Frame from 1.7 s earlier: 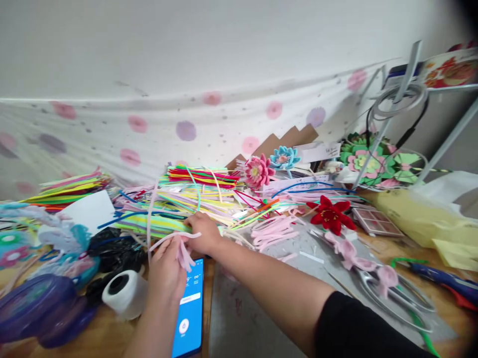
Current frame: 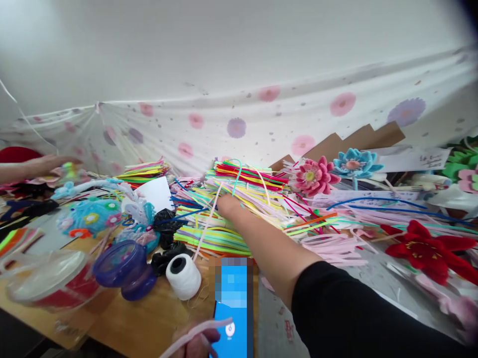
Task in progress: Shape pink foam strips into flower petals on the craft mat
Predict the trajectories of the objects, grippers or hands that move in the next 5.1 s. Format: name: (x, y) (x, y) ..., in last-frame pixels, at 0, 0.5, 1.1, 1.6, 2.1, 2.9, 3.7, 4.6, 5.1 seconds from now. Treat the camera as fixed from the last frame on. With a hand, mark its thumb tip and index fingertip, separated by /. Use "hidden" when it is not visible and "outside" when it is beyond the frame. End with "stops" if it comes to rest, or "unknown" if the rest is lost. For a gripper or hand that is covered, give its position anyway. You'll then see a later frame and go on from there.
pink pipe cleaner petal bundle: hidden hidden (211, 322) outside outside outside outside outside outside
loose bunch of multicoloured pipe cleaners: (235, 202) (224, 185) (229, 205) stops
right hand: (213, 206)/(214, 201) (223, 180)/(225, 181) (244, 213)/(238, 199) outside outside outside unknown

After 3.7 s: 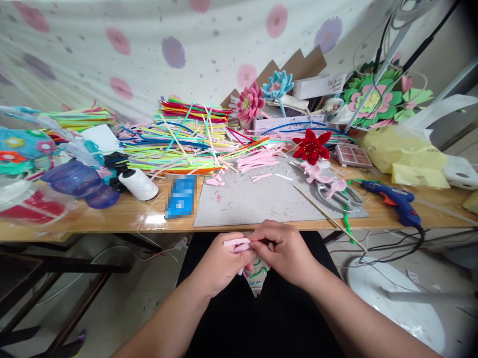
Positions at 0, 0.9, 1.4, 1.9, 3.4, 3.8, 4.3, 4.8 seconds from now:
pink pipe cleaner petal bundle: (240, 246) (241, 218) (238, 214) (243, 221) (244, 217) (241, 224) (237, 221) (250, 238)
left hand: (258, 251)/(255, 261) (238, 223)/(226, 209) (242, 222)/(248, 221) (248, 230)/(248, 232) (250, 225)/(252, 224) (250, 226)/(256, 224) (247, 223)/(250, 225) (261, 239)/(261, 255)
right hand: (254, 242)/(247, 247) (254, 224)/(254, 229) (247, 225)/(249, 236) (249, 233)/(253, 233) (253, 234)/(252, 222) (267, 225)/(260, 211) (254, 239)/(245, 225) (248, 222)/(249, 228)

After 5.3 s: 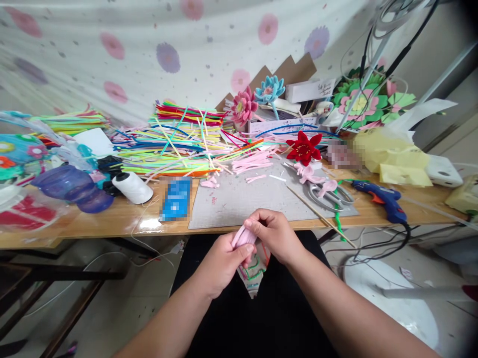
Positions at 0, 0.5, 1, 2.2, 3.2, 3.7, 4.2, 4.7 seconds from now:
pink pipe cleaner petal bundle: (243, 238) (247, 234) (251, 232) (239, 219) (239, 219) (251, 241) (253, 242) (245, 248)
left hand: (252, 245)/(253, 252) (252, 247)/(247, 254) (254, 239)/(254, 259) (247, 226)/(252, 226) (242, 228)/(249, 214) (247, 229)/(250, 239) (254, 236)/(254, 246) (253, 238)/(254, 248)
right hand: (243, 223)/(248, 230) (244, 236)/(246, 237) (242, 229)/(239, 227) (250, 230)/(243, 221) (247, 233)/(243, 212) (259, 242)/(240, 234) (259, 247)/(250, 238) (252, 246)/(243, 244)

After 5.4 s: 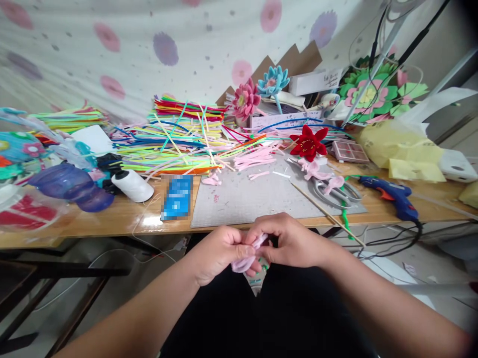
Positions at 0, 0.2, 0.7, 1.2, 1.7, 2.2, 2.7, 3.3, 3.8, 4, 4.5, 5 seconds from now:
pink pipe cleaner petal bundle: (247, 257) (247, 262) (242, 258) (254, 263) (236, 228) (238, 230) (239, 230) (249, 244) (260, 259) (253, 252) (244, 238) (243, 239)
left hand: (261, 249)/(261, 256) (262, 259)/(262, 265) (255, 248)/(254, 261) (265, 267)/(263, 282) (239, 224)/(243, 240) (241, 222)/(245, 239) (246, 231)/(247, 239) (246, 234)/(243, 250) (250, 260)/(251, 273) (251, 261)/(256, 278) (244, 238)/(246, 255) (242, 240)/(243, 256)
right hand: (256, 254)/(249, 250) (256, 258)/(250, 258) (257, 241)/(247, 240) (247, 248)/(252, 255) (249, 233)/(244, 234) (248, 231)/(247, 235) (250, 231)/(246, 236) (243, 235)/(248, 236) (250, 259)/(253, 258) (246, 255)/(251, 255) (244, 236)/(246, 241) (248, 239)/(244, 229)

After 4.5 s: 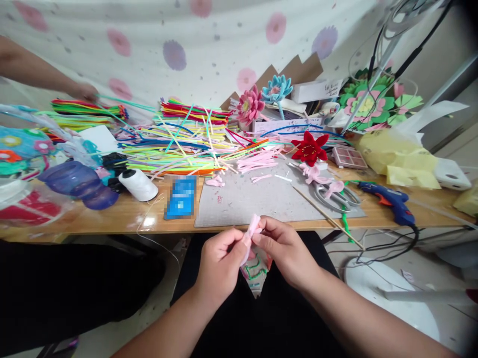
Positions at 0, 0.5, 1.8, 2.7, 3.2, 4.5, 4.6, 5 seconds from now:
pink pipe cleaner petal bundle: (249, 237) (249, 238) (246, 225) (245, 217) (261, 235) (259, 232) (260, 232) (259, 238)
left hand: (249, 237)/(251, 254) (247, 239)/(248, 255) (243, 223)/(245, 227) (256, 225)/(260, 223) (265, 238)/(269, 250) (260, 233)/(265, 246) (259, 235)/(263, 250) (263, 241)/(264, 259)
right hand: (250, 235)/(252, 239) (254, 238)/(249, 229) (262, 234)/(258, 231) (256, 241)/(252, 238) (262, 215)/(269, 228) (257, 233)/(269, 244) (259, 230)/(264, 240) (260, 223)/(267, 241)

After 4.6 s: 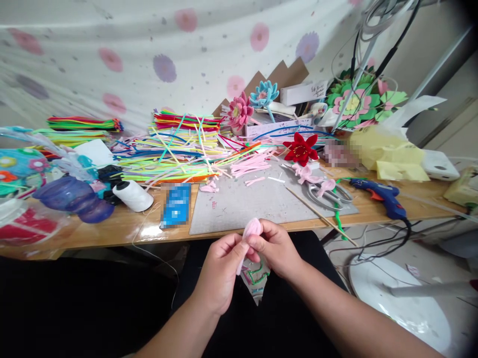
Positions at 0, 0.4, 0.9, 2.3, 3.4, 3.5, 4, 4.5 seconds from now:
pink pipe cleaner petal bundle: (250, 236) (250, 242) (259, 238) (251, 242) (251, 250) (252, 254) (254, 245) (244, 233)
left hand: (249, 239)/(254, 254) (253, 244)/(256, 262) (257, 249)/(260, 265) (245, 248)/(247, 264) (251, 240)/(256, 254) (257, 241)/(255, 254) (257, 235)/(256, 244) (244, 230)/(245, 230)
right hand: (248, 234)/(255, 244) (249, 227)/(259, 244) (247, 234)/(255, 262) (256, 232)/(262, 241) (260, 236)/(264, 244) (258, 240)/(262, 246) (261, 229)/(259, 237) (245, 241)/(245, 255)

